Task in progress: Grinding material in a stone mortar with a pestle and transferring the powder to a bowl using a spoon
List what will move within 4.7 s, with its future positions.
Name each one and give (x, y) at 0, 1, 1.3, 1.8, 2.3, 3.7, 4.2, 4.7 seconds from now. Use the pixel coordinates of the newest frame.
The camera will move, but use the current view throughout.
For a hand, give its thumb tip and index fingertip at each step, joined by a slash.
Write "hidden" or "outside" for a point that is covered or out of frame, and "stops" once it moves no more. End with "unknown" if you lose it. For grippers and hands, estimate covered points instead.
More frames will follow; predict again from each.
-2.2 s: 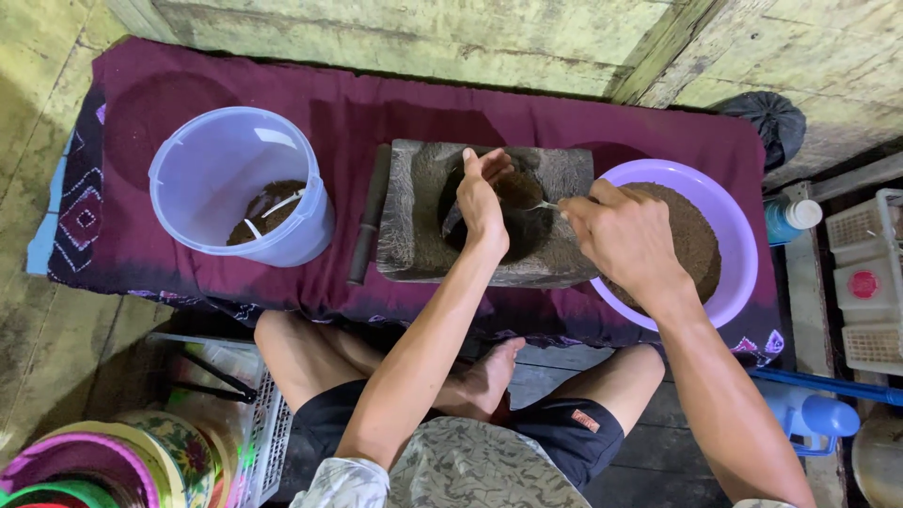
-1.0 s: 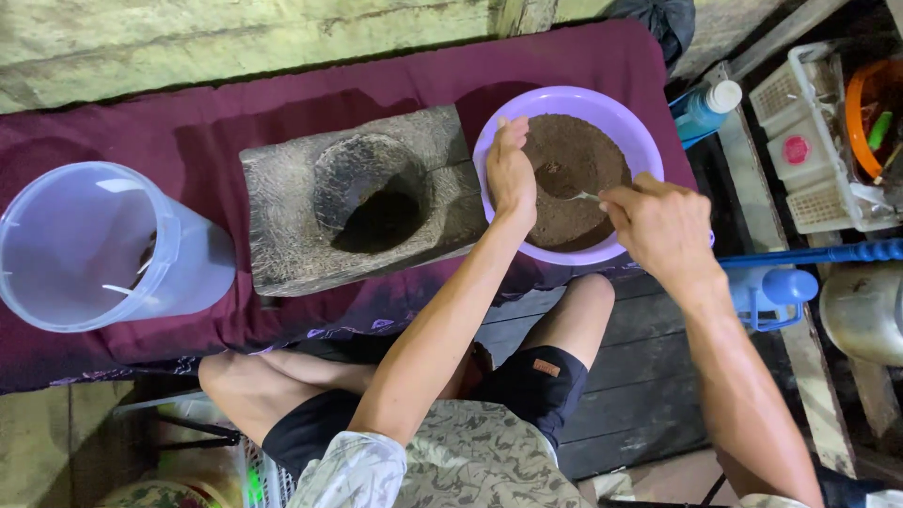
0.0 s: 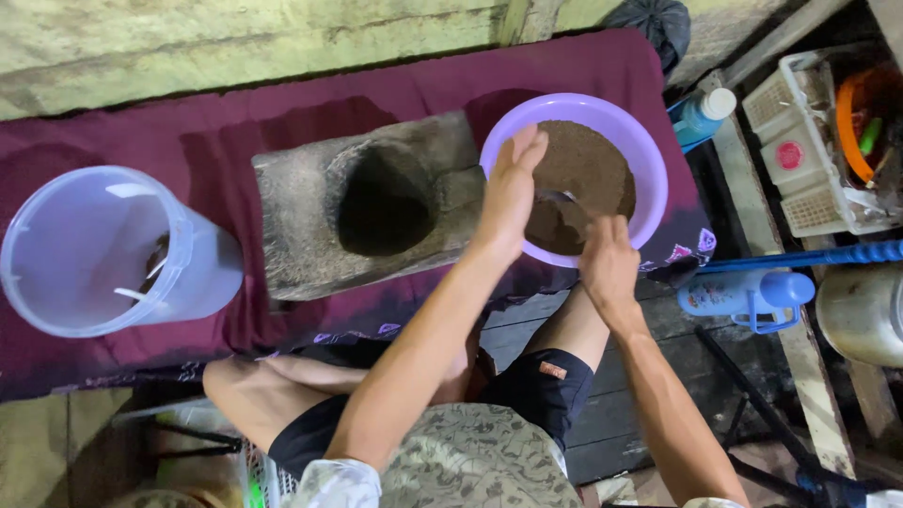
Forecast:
metal spoon: (569, 199) (401, 199) (396, 220) (395, 209) (401, 224) (385, 263) (380, 244) (383, 248)
left hand: (538, 137)/(528, 124) (313, 222)/(274, 172) (317, 225)/(279, 176) (320, 227)/(281, 179) (320, 226)/(279, 177) (301, 215)/(278, 176) (305, 212)/(291, 173) (308, 205)/(291, 174)
right hand: (592, 228)/(593, 224) (439, 214)/(424, 194) (429, 219)/(411, 206) (429, 213)/(413, 198) (432, 233)/(430, 226) (408, 252)/(408, 250) (398, 234)/(399, 231) (401, 236)/(402, 234)

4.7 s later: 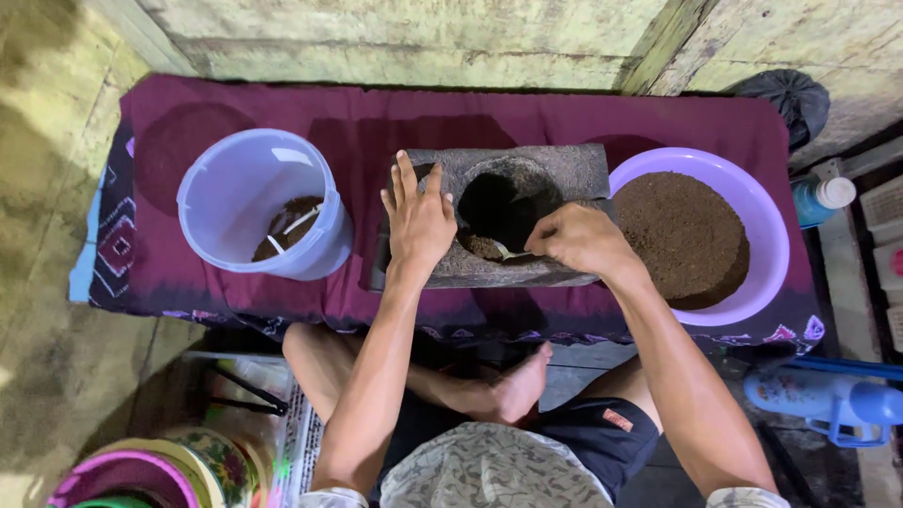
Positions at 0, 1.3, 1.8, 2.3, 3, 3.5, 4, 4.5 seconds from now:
metal spoon: (506, 254) (595, 209) (731, 257) (688, 260) (720, 210) (519, 188) (517, 218) (537, 237)
left hand: (446, 199)/(437, 169) (505, 156)/(554, 149) (641, 167)/(664, 170) (677, 202)/(654, 202) (487, 175)/(485, 155) (459, 215)/(432, 163) (454, 226)/(432, 169) (456, 226)/(432, 172)
right hand: (529, 247)/(526, 246) (631, 205)/(621, 204) (771, 260)/(762, 255) (696, 279)/(695, 271) (741, 244)/(741, 237) (568, 208)/(546, 182) (549, 245)/(542, 235) (571, 255)/(562, 237)

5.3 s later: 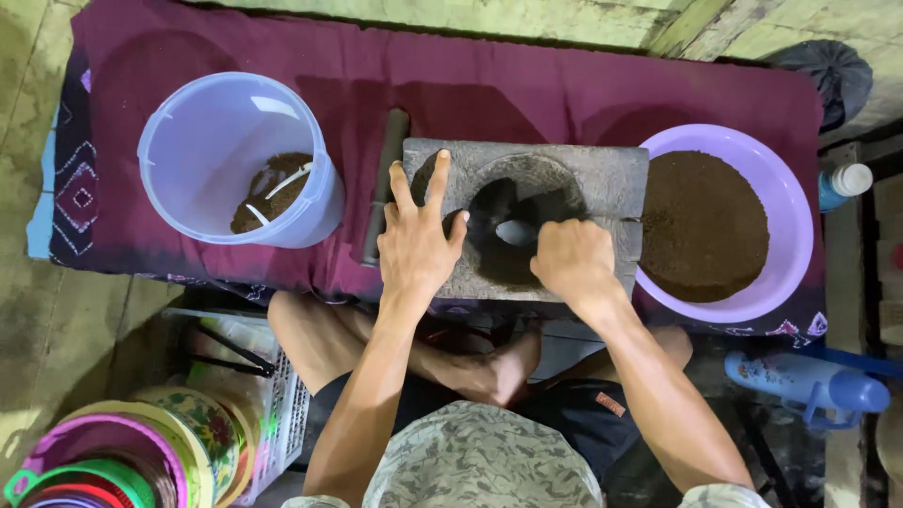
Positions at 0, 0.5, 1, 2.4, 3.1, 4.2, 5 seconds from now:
metal spoon: (525, 233) (508, 232) (520, 237) (535, 203) (524, 202) (509, 262) (531, 208)
left hand: (462, 219)/(442, 154) (458, 217)/(439, 155) (447, 215)/(438, 159) (454, 216)/(435, 152) (459, 221)/(435, 150) (437, 202)/(435, 146) (450, 133)/(438, 117)
right hand: (548, 253)/(554, 256) (537, 247)/(543, 247) (545, 253)/(554, 255) (559, 210)/(561, 189) (558, 225)/(552, 215) (549, 272)/(532, 266) (564, 210)/(556, 205)

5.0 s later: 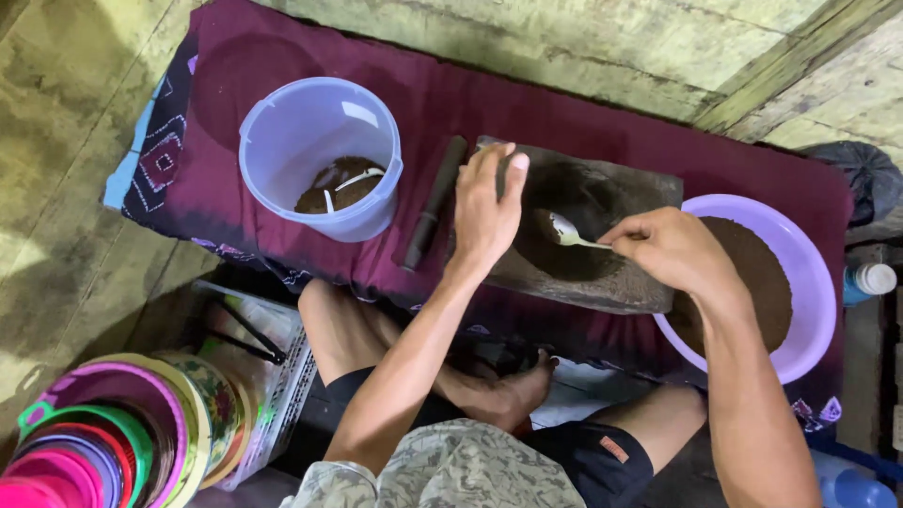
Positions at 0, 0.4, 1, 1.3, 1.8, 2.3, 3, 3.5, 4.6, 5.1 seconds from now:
metal spoon: (578, 240) (656, 246) (758, 321) (746, 305) (731, 244) (568, 224) (556, 273) (569, 262) (565, 236) (568, 248)
left hand: (523, 161)/(511, 146) (577, 163)/(622, 167) (758, 217)/(750, 220) (751, 253)/(737, 241) (535, 199)/(510, 143) (512, 218)/(500, 164) (512, 220)/(501, 167) stops
right hand: (611, 246)/(602, 241) (709, 258)/(683, 261) (793, 345)/(784, 335) (754, 347)/(760, 337) (763, 296)/(759, 265) (585, 241)/(579, 227) (575, 273)/(560, 273) (590, 265)/(577, 262) (599, 243)/(581, 228) (597, 264)/(596, 263)

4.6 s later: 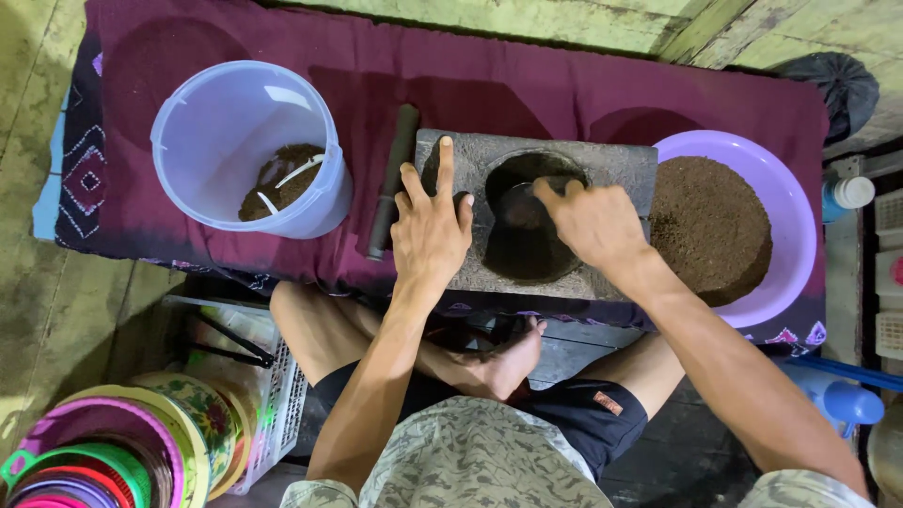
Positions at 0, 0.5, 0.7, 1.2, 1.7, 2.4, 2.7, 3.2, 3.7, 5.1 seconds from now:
metal spoon: (528, 202) (535, 212) (535, 215) (535, 232) (534, 257) (533, 230) (589, 205) (784, 234) (733, 257) (529, 186)
left hand: (468, 200)/(444, 141) (468, 200)/(443, 140) (467, 199)/(443, 139) (469, 199)/(443, 139) (469, 194)/(443, 134) (464, 175)/(448, 116) (479, 164)/(451, 123) (705, 172)/(703, 148) (682, 211)/(691, 189) (488, 139)/(473, 101)
right hand: (563, 205)/(543, 191) (566, 225)/(565, 224) (568, 242)/(571, 236) (568, 250)/(573, 249) (575, 259)/(570, 272) (571, 221)/(557, 223) (636, 209)/(619, 205) (842, 248)/(813, 246) (753, 281)/(753, 273) (543, 188)/(534, 186)

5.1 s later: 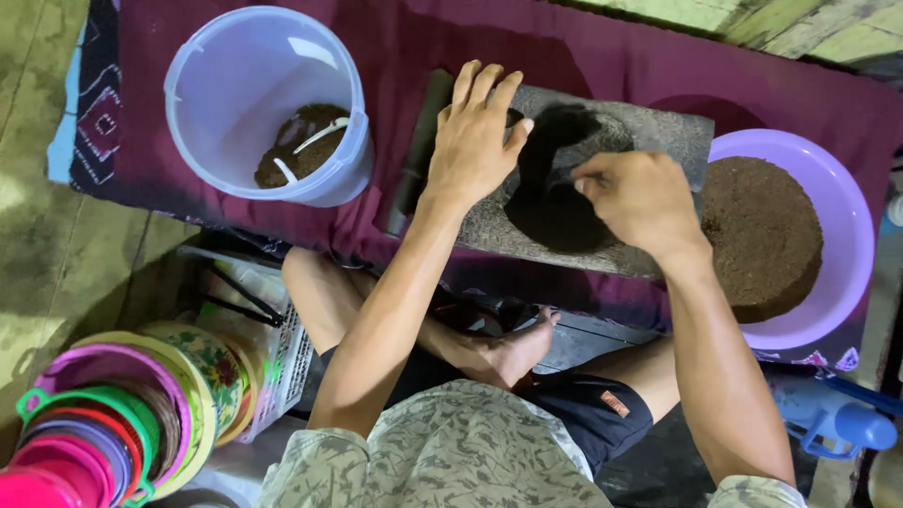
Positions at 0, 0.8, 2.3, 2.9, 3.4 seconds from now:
metal spoon: (567, 178) (539, 234) (576, 228) (562, 231) (572, 221)
left hand: (528, 121)/(516, 75) (521, 144)/(518, 92) (521, 158)/(516, 106) stops
right hand: (583, 182)/(573, 178) (555, 234)/(538, 231) (593, 233)/(586, 230) (578, 229)/(564, 234) (618, 237)/(600, 232)

